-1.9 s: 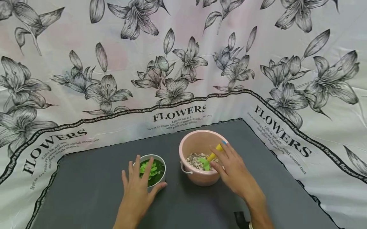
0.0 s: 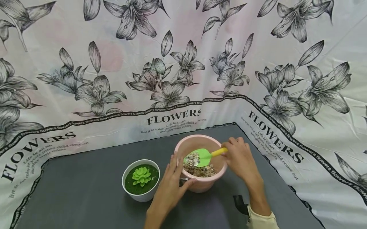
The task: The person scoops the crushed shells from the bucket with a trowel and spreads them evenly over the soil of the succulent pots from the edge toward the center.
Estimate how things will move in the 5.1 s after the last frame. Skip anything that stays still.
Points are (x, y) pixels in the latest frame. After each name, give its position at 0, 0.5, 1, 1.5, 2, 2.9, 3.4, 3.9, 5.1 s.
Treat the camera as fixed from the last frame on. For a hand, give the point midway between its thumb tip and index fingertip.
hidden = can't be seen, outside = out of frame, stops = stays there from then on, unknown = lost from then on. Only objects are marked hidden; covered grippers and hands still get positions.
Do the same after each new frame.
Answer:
green trowel with yellow handle: (209, 155) (213, 154) (207, 154) (192, 157) (174, 165) (147, 174) (146, 171) (143, 173) (148, 169)
left hand: (192, 167) (188, 165) (170, 166) (154, 170) (142, 176) (135, 182) (138, 185) stops
right hand: (223, 151) (228, 150) (221, 150) (207, 153) (189, 157) (161, 163) (161, 160) (157, 161) (164, 159)

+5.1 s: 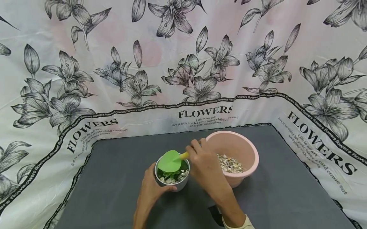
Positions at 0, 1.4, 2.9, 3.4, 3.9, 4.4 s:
green trowel with yellow handle: (178, 158) (236, 155) (231, 156) (238, 153) (242, 152) (232, 152)
left hand: (169, 173) (217, 161) (215, 161) (215, 161) (214, 161) (202, 159)
right hand: (193, 151) (246, 154) (244, 152) (255, 149) (261, 149) (250, 148)

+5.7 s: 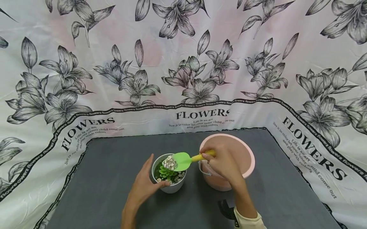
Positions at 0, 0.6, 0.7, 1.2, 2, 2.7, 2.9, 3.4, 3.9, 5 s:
green trowel with yellow handle: (190, 160) (180, 165) (179, 165) (173, 165) (172, 164) (173, 162) (180, 156) (235, 143) (238, 155) (231, 160)
left hand: (165, 167) (165, 171) (165, 171) (167, 175) (167, 178) (167, 179) (166, 175) (175, 163) (206, 158) (215, 160)
right hand: (205, 153) (191, 159) (189, 159) (181, 160) (179, 159) (182, 158) (192, 153) (248, 142) (246, 153) (240, 158)

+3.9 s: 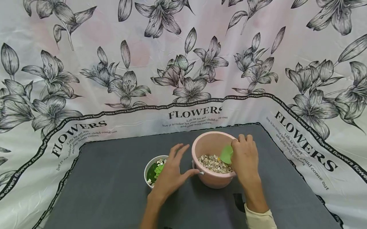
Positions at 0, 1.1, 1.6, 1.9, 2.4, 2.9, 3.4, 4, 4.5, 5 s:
green trowel with yellow handle: (229, 153) (223, 157) (221, 159) (220, 159) (226, 154) (230, 152) (230, 152) (222, 153) (205, 156) (185, 164)
left hand: (197, 157) (206, 159) (206, 159) (205, 160) (205, 160) (205, 160) (203, 160) (189, 160) (171, 162) (159, 170)
right hand: (237, 149) (232, 155) (230, 155) (230, 154) (240, 150) (245, 149) (248, 149) (238, 149) (221, 152) (200, 158)

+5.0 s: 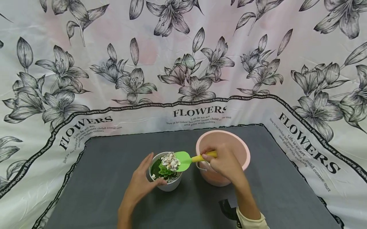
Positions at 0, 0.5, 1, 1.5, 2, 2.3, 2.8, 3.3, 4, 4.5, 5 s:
green trowel with yellow handle: (190, 160) (177, 165) (170, 164) (168, 163) (168, 164) (168, 159) (168, 157) (179, 147) (238, 147) (231, 154) (226, 157)
left hand: (163, 166) (161, 169) (161, 170) (161, 175) (161, 176) (160, 177) (162, 175) (164, 173) (192, 156) (209, 158) (210, 158)
right hand: (205, 155) (188, 161) (181, 162) (179, 158) (181, 161) (183, 156) (180, 154) (191, 145) (246, 145) (237, 156) (238, 155)

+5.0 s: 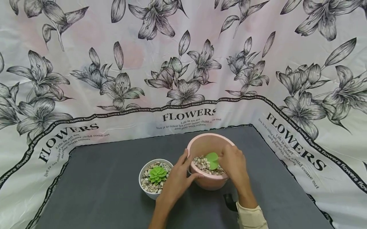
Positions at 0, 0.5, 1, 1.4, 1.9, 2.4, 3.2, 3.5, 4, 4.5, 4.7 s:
green trowel with yellow handle: (217, 160) (213, 160) (217, 158) (222, 157) (223, 156) (225, 154) (212, 155) (196, 158) (176, 168) (164, 172) (161, 172)
left hand: (200, 162) (199, 162) (199, 162) (200, 163) (199, 163) (199, 162) (179, 162) (160, 165) (150, 176) (153, 177) (153, 178)
right hand: (228, 158) (223, 153) (232, 151) (238, 150) (240, 150) (243, 147) (229, 146) (213, 149) (191, 158) (174, 164) (170, 162)

